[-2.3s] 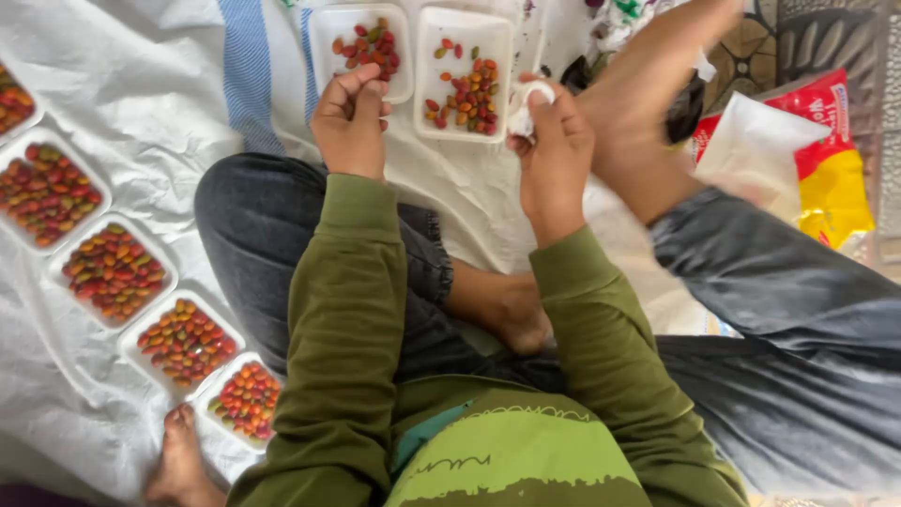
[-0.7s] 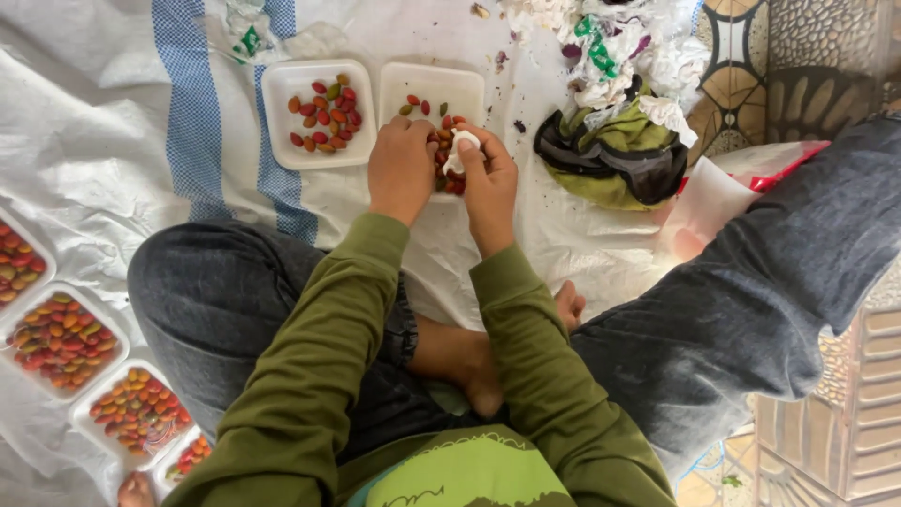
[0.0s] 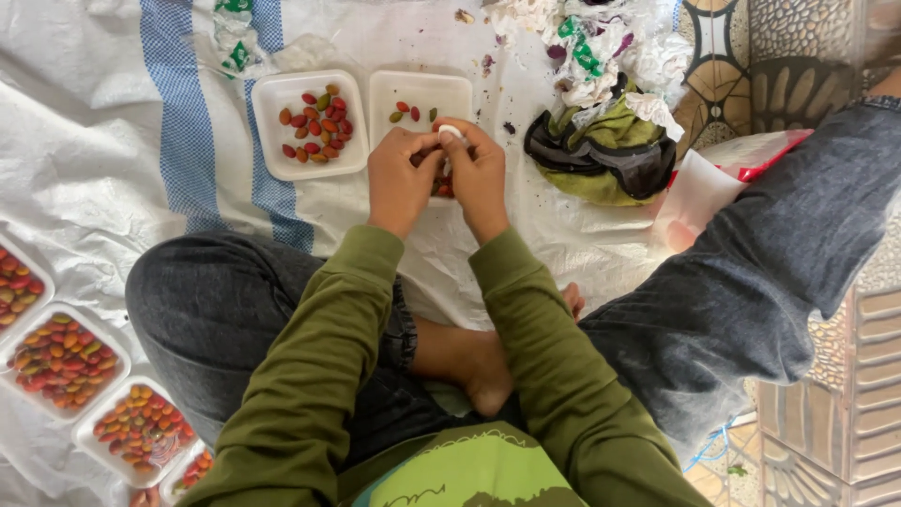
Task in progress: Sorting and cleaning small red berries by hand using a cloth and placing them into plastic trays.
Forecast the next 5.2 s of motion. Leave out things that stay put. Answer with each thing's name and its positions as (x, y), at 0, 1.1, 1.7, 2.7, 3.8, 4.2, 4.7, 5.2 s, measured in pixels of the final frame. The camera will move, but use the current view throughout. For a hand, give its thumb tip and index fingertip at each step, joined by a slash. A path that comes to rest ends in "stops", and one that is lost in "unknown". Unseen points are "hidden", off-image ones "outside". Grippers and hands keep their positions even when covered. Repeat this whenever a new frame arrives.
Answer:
crumpled white tissue: (449, 132) (431, 130) (446, 125) (436, 130) (428, 138) (450, 130) (436, 136) (456, 134)
left hand: (441, 151)/(441, 136) (427, 132)/(430, 117) (440, 135)/(442, 123) (432, 133)/(435, 122) (417, 125)/(427, 128) (451, 146)/(450, 139) (432, 133)/(434, 125) (444, 137)/(447, 127)
right hand: (444, 140)/(437, 125) (440, 128)/(425, 108) (449, 122)/(440, 107) (440, 127)/(426, 113) (433, 134)/(424, 113) (454, 122)/(444, 115) (440, 128)/(426, 112) (456, 124)/(443, 127)

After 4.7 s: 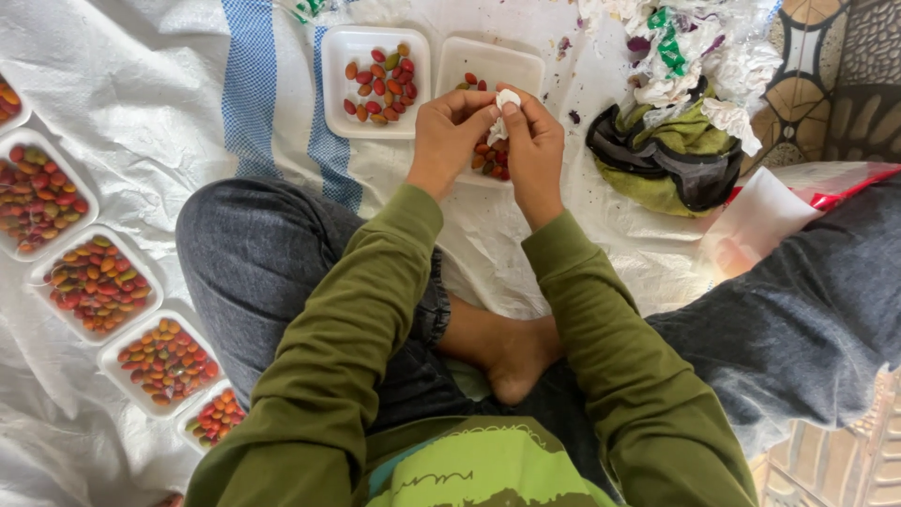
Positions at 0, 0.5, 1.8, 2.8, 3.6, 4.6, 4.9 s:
crumpled white tissue: (503, 111) (522, 112) (548, 140) (518, 115) (525, 99) (506, 117) (496, 116)
small red berry: (513, 114) (515, 108) hidden (346, 54) stops
left hand: (498, 108)/(501, 99) (513, 113)/(517, 103) (350, 48)/(332, 32) (493, 98)/(498, 85) (517, 100)/(523, 102) (579, 147)/(578, 148) (571, 128)/(569, 132)
right hand: (509, 103)/(496, 85) (523, 102)/(509, 104) (544, 123)/(530, 129) (526, 105)/(516, 88) (533, 94)/(519, 76) (524, 111)/(519, 120) (519, 114)/(519, 126)

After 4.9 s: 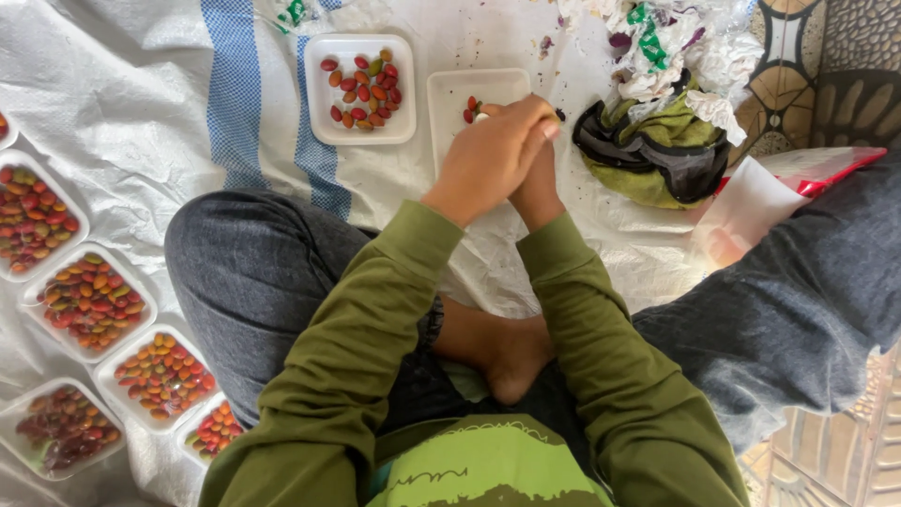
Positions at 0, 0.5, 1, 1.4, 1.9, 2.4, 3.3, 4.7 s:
crumpled white tissue: (480, 118) (503, 101) (514, 111) (519, 116) (517, 115) (515, 113) (528, 119) (498, 119)
small yellow-green berry: hidden hidden (507, 98) (508, 107) (506, 104) (506, 99) hidden (343, 35)
left hand: (552, 128)/(552, 132) (487, 96)/(493, 105) (502, 106)/(502, 119) (496, 108)/(509, 102) (506, 109)/(516, 94) (507, 106)/(508, 94) (516, 114)/(524, 104) (343, 40)/(342, 34)
right hand: (503, 116)/(504, 128) (509, 95)/(501, 72) (518, 96)/(500, 90) (523, 98)/(510, 112) (518, 97)/(501, 91) (520, 93)/(505, 83) (527, 102)/(520, 115) (502, 104)/(481, 99)

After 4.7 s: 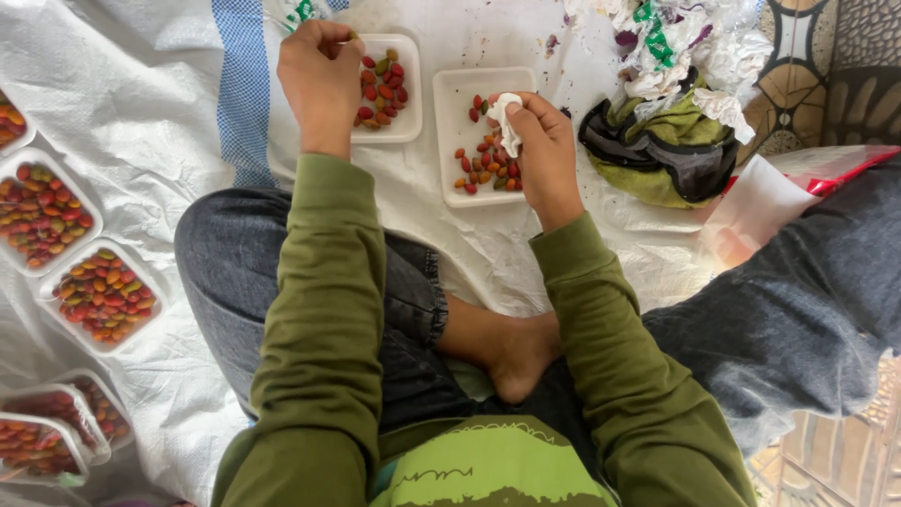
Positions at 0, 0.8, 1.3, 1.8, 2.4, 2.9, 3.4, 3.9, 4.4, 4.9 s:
crumpled white tissue: (505, 121) (526, 112) (523, 110) (528, 111) (527, 116) (526, 114) (529, 113) (519, 117) stops
left hand: (352, 44)/(352, 37) (462, 118)/(471, 122) (513, 113)/(516, 103) (520, 124)/(527, 116) (518, 120)/(521, 108) (514, 118)/(519, 108) (515, 124)/(521, 111) (508, 118)/(515, 108) (518, 120)/(517, 113) (506, 92)/(509, 94)
right hand: (510, 106)/(488, 101) (535, 94)/(517, 88) (531, 99)/(524, 80) (535, 102)/(525, 90) (533, 105)/(526, 90) (532, 103)/(526, 87) (534, 106)/(527, 90) (522, 109)/(517, 100) (519, 104)/(518, 88) (528, 103)/(524, 85)

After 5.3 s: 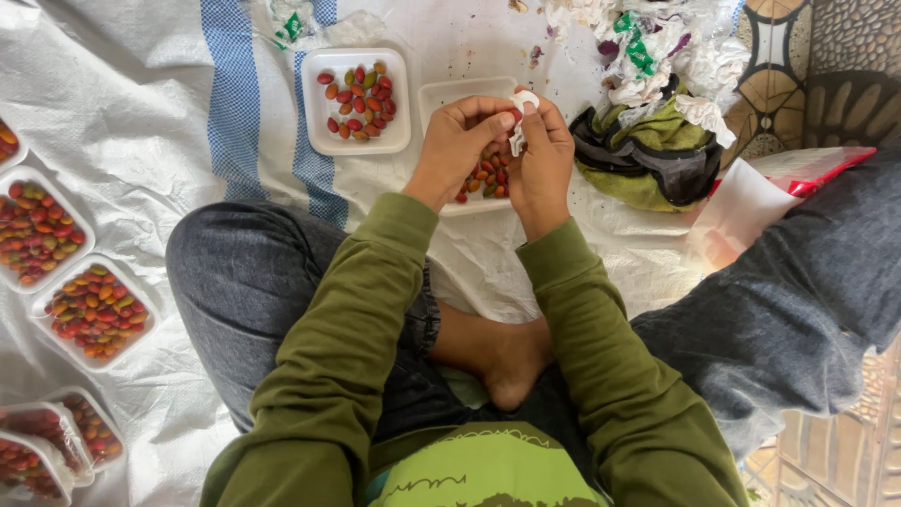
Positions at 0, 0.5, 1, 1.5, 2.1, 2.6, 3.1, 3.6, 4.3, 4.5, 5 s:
crumpled white tissue: (521, 118) (519, 111) (520, 119) (503, 128) (487, 139) (504, 129) (522, 123) (498, 135) (495, 134) (493, 132) (489, 142)
left hand: (513, 115)/(517, 110) (512, 117)/(513, 105) (512, 124)/(516, 113) (500, 107)/(506, 96) (479, 72)/(486, 104) (388, 81)/(389, 97) (434, 159)/(449, 159) (445, 149)/(451, 147) (484, 129)/(480, 127) (493, 143)/(494, 137) (491, 130)/(493, 121)
right hand: (529, 103)/(522, 94) (524, 104)/(519, 86) (528, 104)/(517, 95) (503, 113)/(499, 112) (488, 122)/(480, 122) (511, 115)/(501, 113) (527, 113)/(525, 88) (506, 125)/(502, 108) (482, 127)/(485, 109) (493, 118)/(488, 111) (490, 118)/(483, 108)

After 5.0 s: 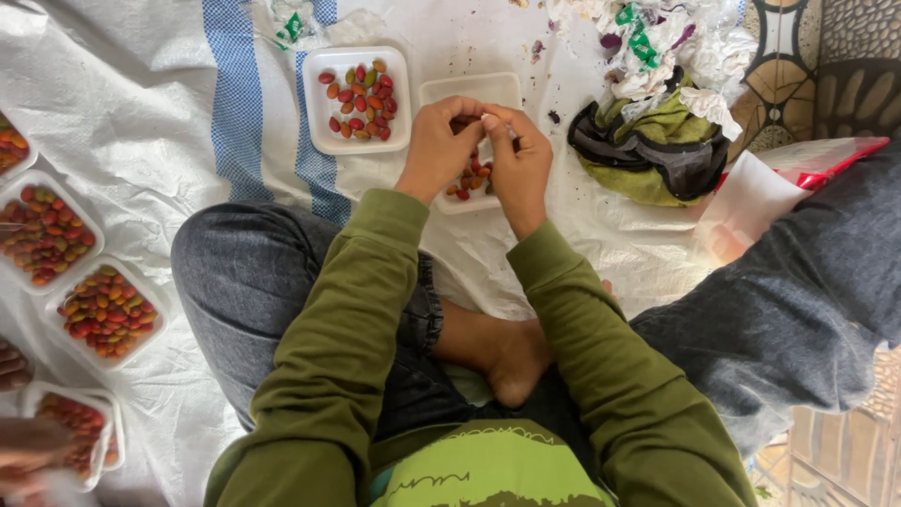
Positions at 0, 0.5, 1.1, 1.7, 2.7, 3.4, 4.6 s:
crumpled white tissue: (489, 137) (508, 127) (490, 131) (502, 128) hidden hidden (524, 118)
small orange berry: hidden (501, 118) (501, 114) (502, 109) (507, 112) (503, 92) hidden
left hand: (490, 125)/(493, 116) (496, 121)/(502, 110) (485, 112)/(493, 107) (499, 111)/(499, 110) (502, 122)/(512, 112) (497, 94)/(506, 89) (447, 101)/(470, 91)
right hand: (489, 112)/(482, 103) (515, 106)/(508, 93) (493, 111)/(486, 96) (509, 108)/(506, 89) (511, 115)/(498, 99) (483, 135)/(475, 148) (535, 107)/(526, 86)

